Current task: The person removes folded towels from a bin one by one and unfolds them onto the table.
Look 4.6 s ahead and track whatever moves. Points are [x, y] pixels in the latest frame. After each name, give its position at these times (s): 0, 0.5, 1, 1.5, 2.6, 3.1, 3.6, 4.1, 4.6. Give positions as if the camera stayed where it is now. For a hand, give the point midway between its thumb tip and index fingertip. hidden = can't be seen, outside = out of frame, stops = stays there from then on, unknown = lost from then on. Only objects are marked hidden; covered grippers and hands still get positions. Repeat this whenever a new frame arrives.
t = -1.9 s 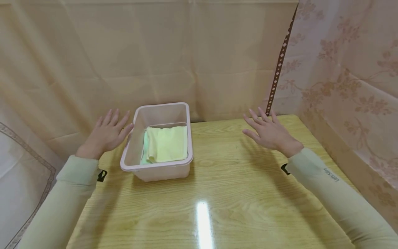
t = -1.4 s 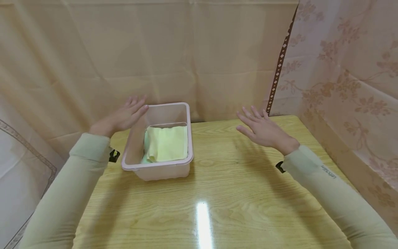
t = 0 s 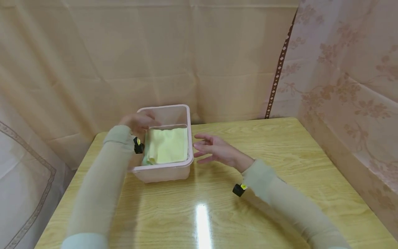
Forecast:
pale yellow towel: [168, 146] [168, 146] [169, 147] [169, 147] [172, 146] [172, 138] [177, 129] [183, 125] [201, 131]
left hand: [160, 125] [162, 130] [161, 135] [163, 137] [173, 138] [169, 123] [177, 111] [182, 107] [195, 110]
right hand: [195, 141] [191, 145] [191, 146] [191, 146] [191, 145] [191, 145] [191, 145] [194, 141] [210, 125]

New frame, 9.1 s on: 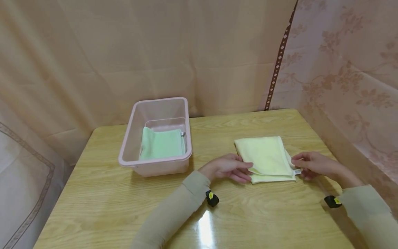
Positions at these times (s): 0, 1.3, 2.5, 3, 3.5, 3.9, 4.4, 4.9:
pale yellow towel: [264, 158] [266, 157] [272, 155] [271, 152] [266, 149] [264, 147] stops
left hand: [250, 167] [254, 144] [263, 159] [257, 140] [249, 126] [245, 122] [241, 123] [242, 123]
right hand: [292, 160] [282, 167] [303, 142] [299, 133] [291, 126] [284, 122] [279, 120] [280, 119]

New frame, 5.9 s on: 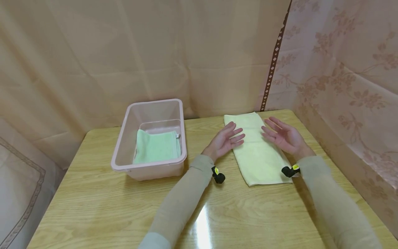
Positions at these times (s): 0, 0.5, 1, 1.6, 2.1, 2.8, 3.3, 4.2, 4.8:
left hand: [235, 124] [242, 124] [271, 150] [278, 179] [275, 180] [273, 179] [274, 179] [274, 178] [281, 177]
right hand: [274, 120] [276, 118] [275, 116] [271, 116] [271, 115] [266, 124] [264, 126] [264, 124] [263, 122]

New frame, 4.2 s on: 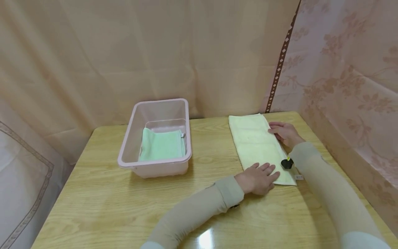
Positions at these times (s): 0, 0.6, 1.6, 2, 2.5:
left hand: [278, 180] [285, 180] [294, 186] [293, 180] [276, 165]
right hand: [269, 126] [268, 123] [269, 123] [268, 120] [257, 109]

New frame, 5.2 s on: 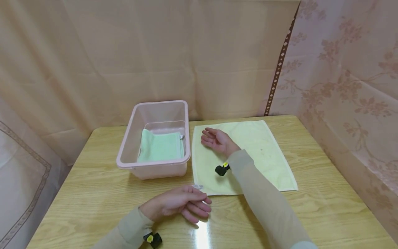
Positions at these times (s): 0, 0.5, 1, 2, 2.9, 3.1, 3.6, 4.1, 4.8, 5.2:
pale yellow towel: [241, 156] [241, 156] [241, 156] [238, 158] [246, 157] [251, 156] [261, 156] [270, 156] [271, 154] [271, 153]
left hand: [209, 200] [209, 185] [212, 155] [229, 150] unknown
right hand: [208, 129] [210, 129] [217, 126] [243, 144] [254, 143] [258, 143] [268, 143] unknown

